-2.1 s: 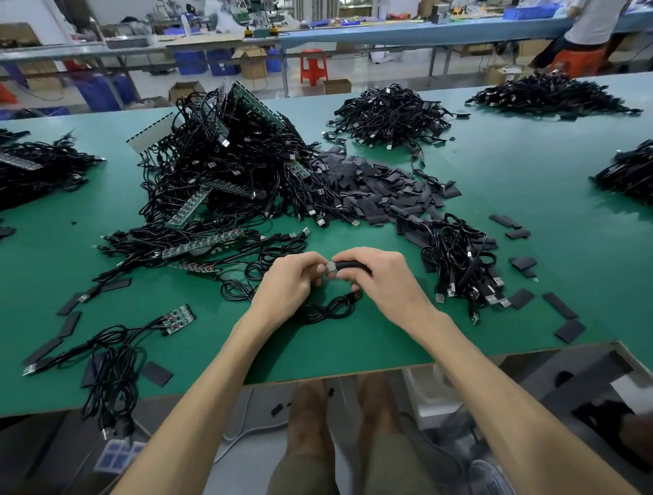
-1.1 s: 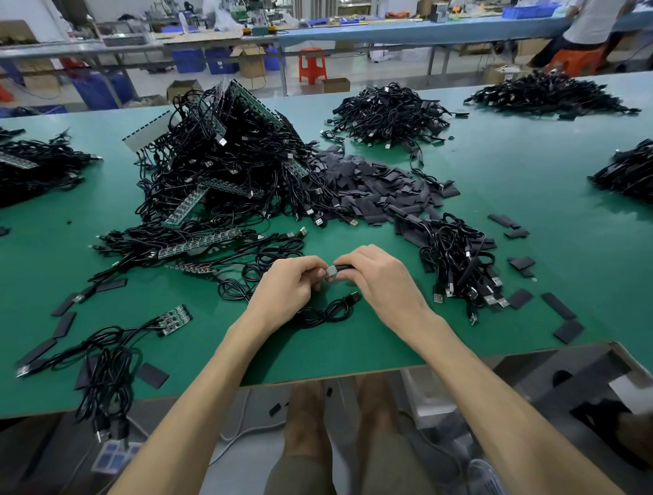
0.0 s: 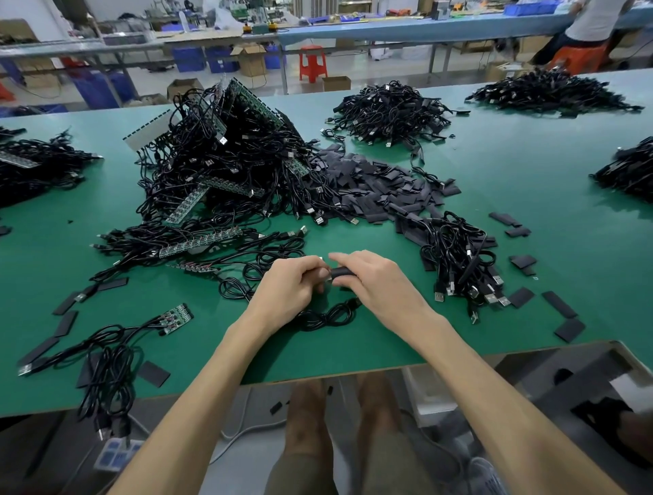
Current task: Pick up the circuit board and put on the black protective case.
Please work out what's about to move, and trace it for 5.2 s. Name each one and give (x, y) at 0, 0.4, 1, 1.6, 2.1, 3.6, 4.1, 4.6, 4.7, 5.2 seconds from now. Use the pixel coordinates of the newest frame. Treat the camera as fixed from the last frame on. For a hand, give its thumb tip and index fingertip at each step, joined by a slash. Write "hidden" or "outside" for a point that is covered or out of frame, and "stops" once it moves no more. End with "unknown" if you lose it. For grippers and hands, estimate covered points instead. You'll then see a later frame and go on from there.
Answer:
black USB cable with small circuit board: (322, 315) (323, 313) (322, 318) (319, 324) (316, 326) (313, 319) (314, 321) (312, 323) (311, 324) (341, 297)
black protective sleeve: (342, 272) (346, 262) (336, 271) (336, 267) (339, 272) (341, 264) (341, 266) (339, 266) (343, 265) (363, 231)
left hand: (319, 269)/(326, 282) (327, 272)/(327, 264) (326, 272)/(327, 276) (320, 264)/(319, 284) (315, 268)/(318, 281) (322, 266)/(326, 271) (322, 268)/(326, 273) (321, 266)/(326, 272) (327, 267)/(328, 275) (338, 254)/(337, 272)
right hand: (338, 277)/(334, 256) (344, 264)/(346, 256) (337, 271)/(337, 269) (339, 272)/(338, 260) (333, 273)/(335, 264) (339, 271)/(345, 257) (344, 273)/(348, 263) (347, 259)/(345, 261) (353, 255)/(349, 259) (387, 233)/(372, 239)

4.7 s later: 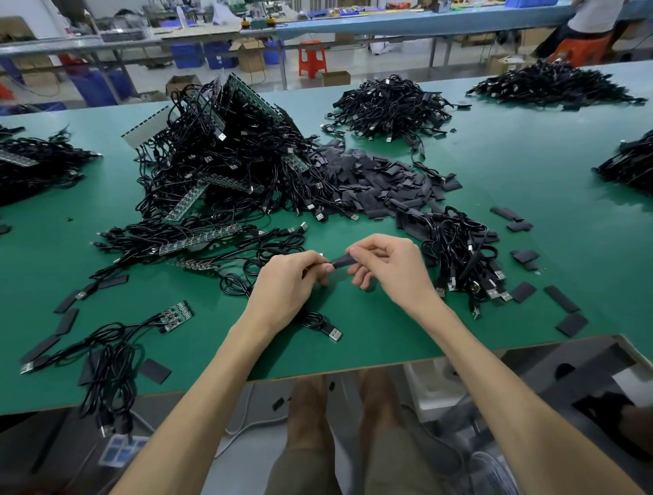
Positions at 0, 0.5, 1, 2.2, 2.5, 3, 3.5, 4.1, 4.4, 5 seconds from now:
black USB cable with small circuit board: (312, 320) (342, 293) (441, 239) hidden hidden hidden hidden hidden hidden hidden
black protective sleeve: (344, 261) (363, 227) hidden hidden hidden hidden hidden hidden hidden hidden
circuit board strip with attached cables: (218, 268) (218, 268) (218, 268) (277, 283) (300, 296) (286, 277) (329, 263) (324, 268) (323, 268) (311, 275)
black USB cable with small circuit board: hidden hidden (281, 252) (345, 257) (341, 263) (350, 256) (381, 231) (384, 231) (383, 230) (362, 244)
left hand: (327, 264)/(329, 272) (338, 250)/(338, 268) (444, 178)/(453, 201) (337, 248)/(346, 236) (323, 289)/(314, 258) (283, 266)/(293, 262) (332, 257)/(336, 250) (335, 262)/(331, 254) (336, 260)/(330, 251) (306, 252)/(307, 250)
right hand: (353, 251)/(350, 255) (388, 229)/(372, 235) (398, 250)/(386, 245) (356, 257)/(356, 236) (369, 251)/(367, 240) (369, 241)/(368, 236) (349, 259)/(348, 250) (346, 268)/(352, 267) (346, 267)/(353, 266) (363, 242)/(368, 242)

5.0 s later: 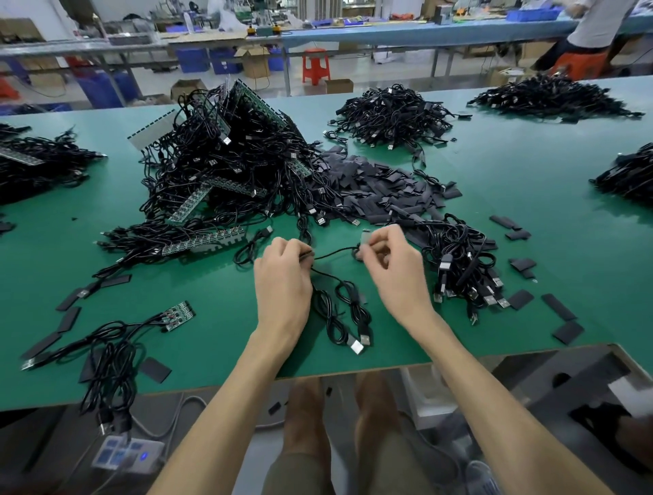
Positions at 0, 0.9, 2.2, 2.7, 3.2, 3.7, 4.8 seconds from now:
circuit board strip with attached cables: (311, 278) (248, 274) (234, 270) stops
black USB cable with small circuit board: (361, 249) (377, 234) (359, 250) (363, 250) (362, 248) (357, 245) (350, 258)
black protective sleeve: hidden hidden (347, 263) (347, 264) (347, 265) (342, 256) (334, 256)
black USB cable with small circuit board: (350, 298) (317, 246) (292, 248) stops
left hand: (306, 255)/(307, 253) (300, 264)/(316, 245) (339, 257)/(345, 256) (347, 270)/(353, 254) (349, 271)/(356, 249) (342, 260)/(339, 261) (315, 264)/(335, 255)
right hand: (362, 247)/(367, 247) (382, 235)/(376, 235) (354, 251)/(356, 257) (356, 254)/(360, 267) (357, 253)/(358, 269) (365, 248)/(353, 245) (356, 256)/(355, 260)

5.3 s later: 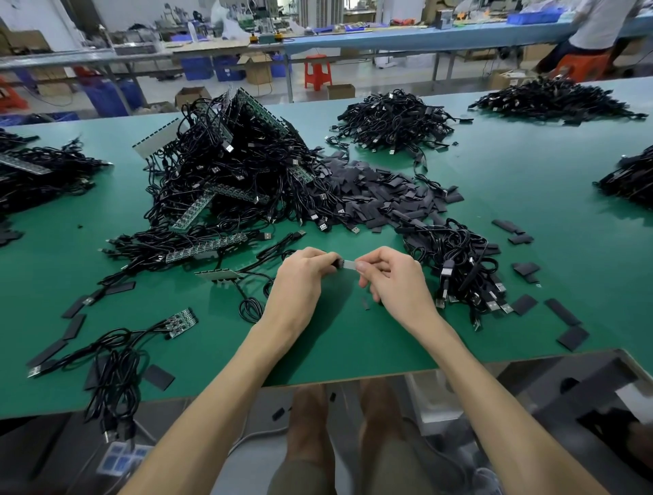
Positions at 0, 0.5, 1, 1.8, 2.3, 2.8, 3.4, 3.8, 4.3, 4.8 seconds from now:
left hand: (316, 269)/(338, 262) (316, 273)/(341, 267) (319, 277)/(345, 267) (331, 274)/(352, 265) (319, 268)/(342, 266) (327, 274)/(348, 267) (330, 273)/(349, 267) (321, 274)/(344, 267) (328, 272)/(346, 266) (327, 266)/(332, 262)
right hand: (360, 263)/(358, 269) (355, 267)/(355, 274) (355, 269)/(357, 273) (359, 267)/(361, 272) (352, 270)/(354, 274) (352, 270)/(355, 277) (351, 275)/(358, 276) (352, 276)/(354, 278) (352, 276)/(352, 276) (357, 265)/(360, 270)

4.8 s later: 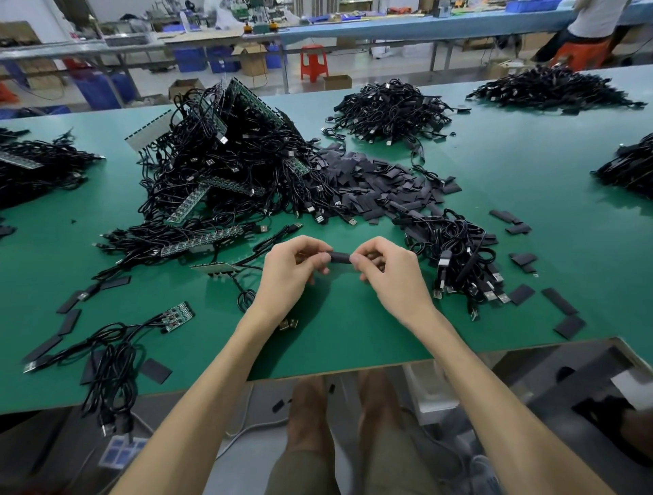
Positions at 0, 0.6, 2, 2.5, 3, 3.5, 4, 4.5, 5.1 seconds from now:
circuit board strip with attached cables: (233, 272) (233, 272) (233, 272) (233, 272) (233, 272) (244, 272) (270, 265) (292, 265) (318, 268)
black USB cable with small circuit board: (359, 260) (376, 268) (386, 265) (417, 247) (436, 231) hidden hidden hidden hidden
black protective sleeve: (340, 257) (358, 230) (389, 213) hidden hidden hidden hidden hidden hidden
black USB cable with small circuit board: (295, 248) (295, 248) (295, 248) (295, 248) (295, 248) (315, 247) (347, 257) (356, 254) (358, 261)
left hand: (325, 259)/(329, 254) (330, 245)/(334, 240) (385, 274)/(382, 275) (399, 199)/(403, 219) (413, 216)/(422, 209) (314, 250)/(291, 238) (323, 256)/(337, 245) (305, 267)/(304, 253) (323, 265)/(324, 257)
right hand: (354, 257)/(357, 262) (372, 240)/(366, 250) (396, 227)/(384, 233) (370, 250)/(366, 246) (374, 253)/(369, 246) (367, 251)/(367, 241) (352, 265)/(357, 234) (368, 247)/(368, 244) (344, 256)/(345, 236)

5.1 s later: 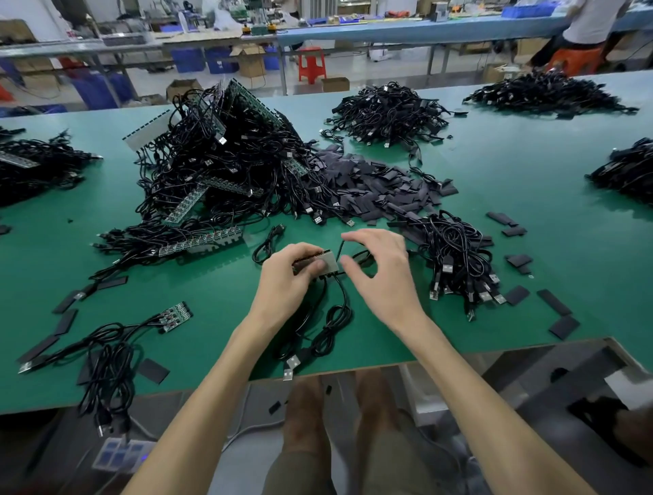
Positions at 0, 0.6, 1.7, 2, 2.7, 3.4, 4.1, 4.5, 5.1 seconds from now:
circuit board strip with attached cables: (318, 266) (317, 271) (265, 264) (232, 267) stops
black USB cable with small circuit board: (359, 258) (362, 246) (395, 230) (393, 231) (378, 233) (376, 236) (359, 245) (368, 241) (353, 251)
black protective sleeve: hidden hidden hidden hidden hidden (365, 261) (352, 262) (346, 249) (340, 253)
left hand: (323, 264)/(324, 257) (333, 269)/(327, 270) (342, 274)/(339, 255) (279, 274)/(282, 246) (371, 237)/(369, 212) (355, 250)/(354, 264) (358, 267)/(362, 258) (349, 258)/(349, 244) (336, 258)/(339, 248)
right hand: (344, 256)/(344, 236) (337, 266)/(344, 268) (397, 232)/(393, 231) (391, 233)/(386, 231) (377, 236)/(375, 237) (373, 240)/(371, 243) (356, 252)/(357, 250) (370, 242)/(364, 243) (353, 249)/(362, 258)

